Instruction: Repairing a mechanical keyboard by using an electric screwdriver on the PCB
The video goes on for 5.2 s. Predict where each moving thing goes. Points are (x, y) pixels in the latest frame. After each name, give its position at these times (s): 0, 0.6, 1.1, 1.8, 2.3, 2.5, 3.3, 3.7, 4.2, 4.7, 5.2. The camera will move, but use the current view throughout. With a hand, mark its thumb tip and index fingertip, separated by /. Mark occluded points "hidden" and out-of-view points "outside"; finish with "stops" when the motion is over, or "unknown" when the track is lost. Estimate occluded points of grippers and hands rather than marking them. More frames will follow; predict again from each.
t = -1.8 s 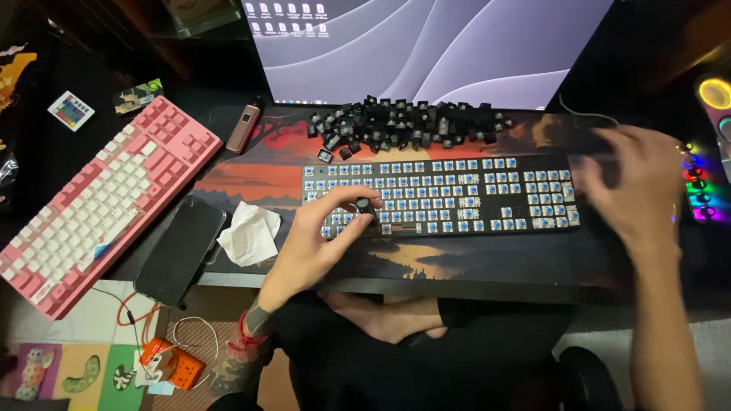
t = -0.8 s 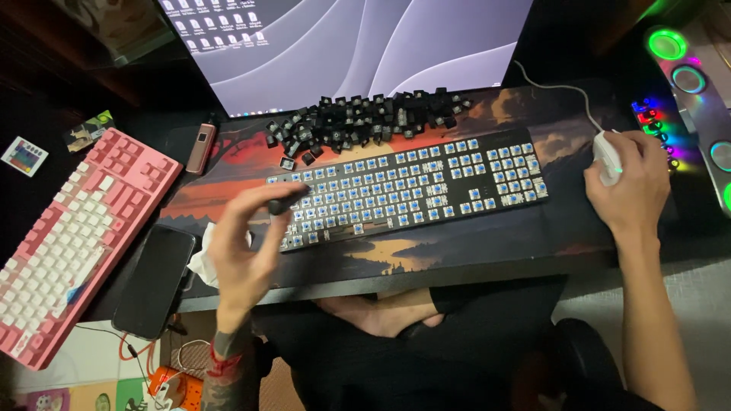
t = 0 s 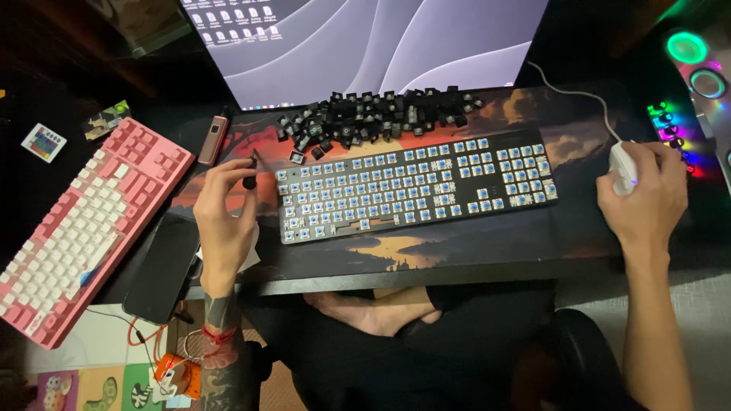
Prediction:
black screwdriver: (251, 174) (268, 165) (271, 166) (265, 156) (249, 160) (245, 166) stops
white wired mouse: (625, 169) (628, 165) (623, 167) (633, 175) (642, 174) (642, 174) (638, 169) (604, 179) stops
left hand: (256, 194)/(253, 174) (257, 219)/(265, 196) (262, 220)/(261, 199) (273, 205)/(276, 174) (284, 200)/(288, 166) (288, 199)/(288, 165) (310, 204)/(299, 167) (312, 210)/(301, 172) (309, 259)/(282, 176) (298, 260)/(280, 174) (301, 265)/(259, 183)
right hand: (615, 176)/(626, 147) (618, 175)/(632, 143) (612, 174)/(621, 148) (623, 180)/(657, 146) (586, 255)/(609, 217) (686, 266)/outside (593, 180)/(588, 156) outside (654, 220)/(658, 189) (507, 228)/(530, 162) (510, 233)/(538, 166)

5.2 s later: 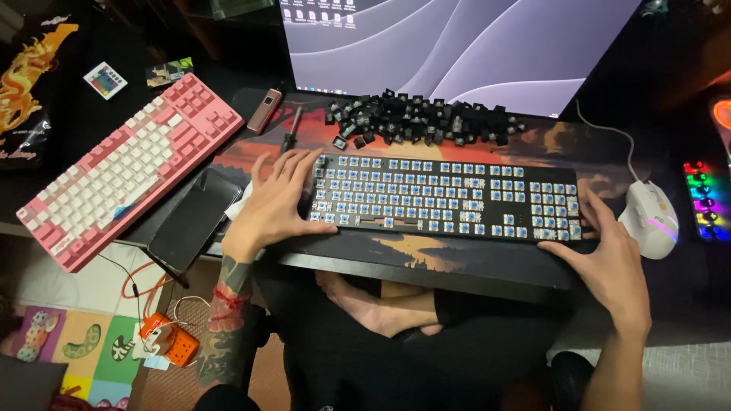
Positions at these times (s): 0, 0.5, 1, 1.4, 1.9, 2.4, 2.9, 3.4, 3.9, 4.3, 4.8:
keyboard PCB with blue switches: (443, 198) (444, 197) (446, 196) (450, 197) (453, 193) (456, 195) (463, 152) (451, 140) (467, 160) (461, 172) (451, 187)
left hand: (337, 234)/(317, 148) (338, 230)/(305, 169) (344, 218)/(313, 178) (333, 197)/(313, 172) (325, 190)/(313, 172) (318, 189)/(319, 171) (307, 162)/(297, 125) (294, 162)/(289, 119) (300, 170)/(311, 141) (303, 170)/(311, 151) (305, 184)/(308, 158)
right hand: (544, 250)/(586, 191) (561, 237)/(593, 200) (577, 227)/(590, 208) (590, 227)/(599, 213) (596, 225)/(604, 211) (595, 232)/(604, 223) (629, 214)/(629, 182) (640, 225)/(628, 183) (620, 207)/(627, 178) (598, 222)/(611, 186) (590, 227)/(620, 194)

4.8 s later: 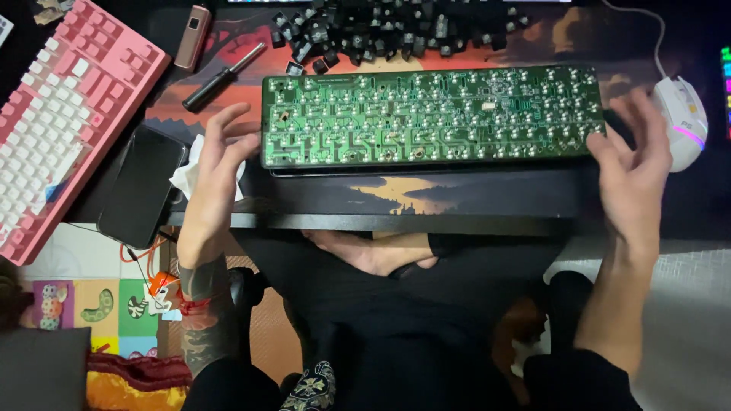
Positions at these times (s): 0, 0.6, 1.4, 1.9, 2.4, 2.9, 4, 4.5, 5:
keyboard PCB with blue switches: (432, 118) (429, 125) (425, 129) stops
left hand: (251, 143)/(250, 108) (250, 152)/(244, 109) (268, 154)/(257, 119) (297, 201)/(261, 109) (287, 190)/(260, 109) (286, 192)/(265, 113) (286, 189)/(267, 123) stops
right hand: (597, 143)/(636, 96) (596, 153)/(611, 116) (578, 150)/(598, 110) (540, 184)/(590, 105) (544, 179)/(576, 113) (545, 177)/(582, 109) (541, 183)/(582, 114) stops

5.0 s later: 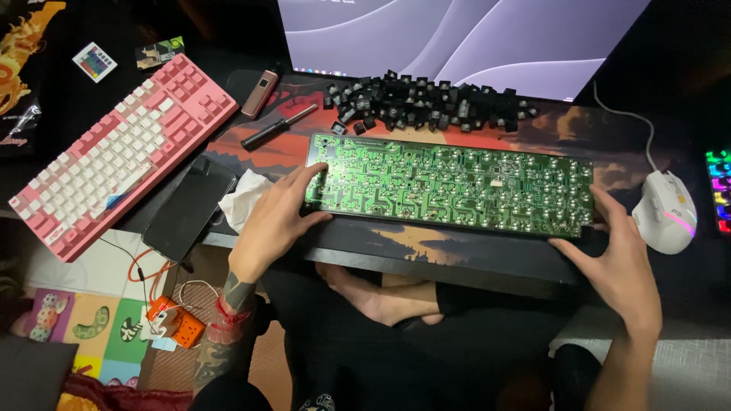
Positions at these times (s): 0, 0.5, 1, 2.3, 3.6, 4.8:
black screwdriver: (276, 128) (276, 128) (276, 128) (361, 181) (654, 210) (657, 199)
left hand: (326, 221)/(323, 163) (325, 222)/(324, 165) (329, 223)/(322, 163) (360, 192)/(361, 173) (499, 238)/(555, 147) (475, 224)/(492, 149)
right hand: (554, 246)/(595, 191) (555, 248)/(598, 190) (557, 249)/(597, 191) (514, 264)/(523, 248) (647, 207)/(630, 206) (635, 195)/(651, 169)

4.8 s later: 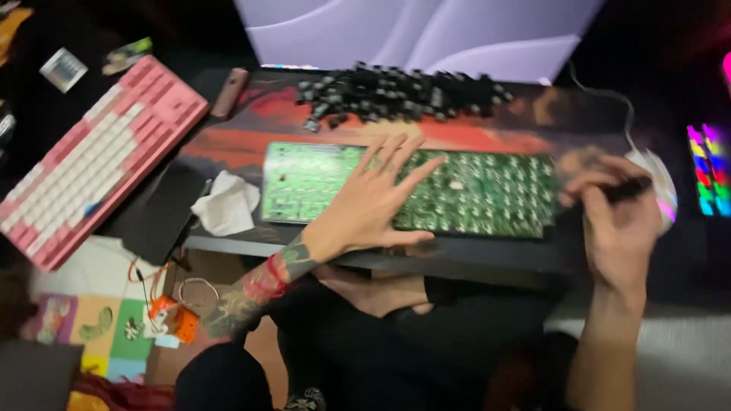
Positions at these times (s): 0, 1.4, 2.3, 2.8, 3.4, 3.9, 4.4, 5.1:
black screwdriver: (614, 195) (607, 195) (600, 190) (583, 194) (590, 196) (598, 195) (600, 195) (587, 195)
left hand: (429, 234)/(436, 158) (327, 399)/(263, 361) outside unknown
right hand: (590, 193)/(605, 165) (656, 179)/(608, 172) (646, 167)/(603, 178) (611, 184)/(600, 177) (644, 179)/(588, 182) (628, 176)/(593, 196) (633, 174)/(594, 188) (606, 176)/(578, 188)

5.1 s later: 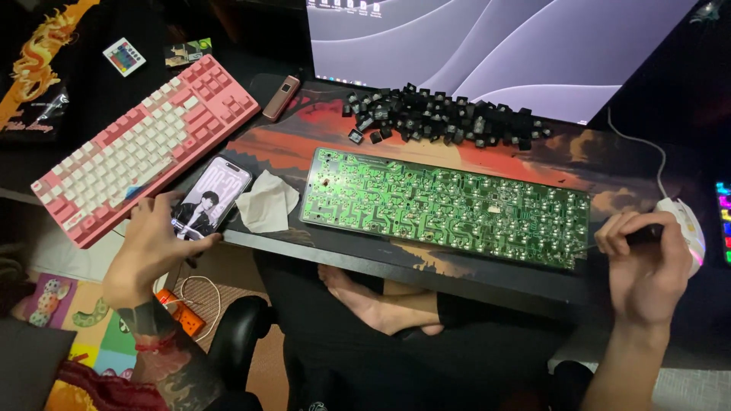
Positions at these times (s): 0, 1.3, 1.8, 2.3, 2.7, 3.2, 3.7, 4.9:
black smartphone: (210, 200) (50, 155) (52, 162) (46, 160) (39, 160) (42, 156) (48, 154) (142, 157)
left hand: (216, 244)/(176, 198) (138, 160)/(14, 177) (144, 152)/(5, 191) (140, 154)/(7, 188) (140, 158)/(8, 184) (139, 159)/(10, 178) (142, 159)/(14, 176) (182, 200)/(104, 155)
right hand: (660, 221)/(630, 229) (655, 217)/(623, 225) (635, 212)/(640, 228) (649, 217)/(636, 219) (645, 225)/(631, 228) (646, 221)/(626, 226) (648, 223)/(628, 225) (665, 215)/(636, 223)

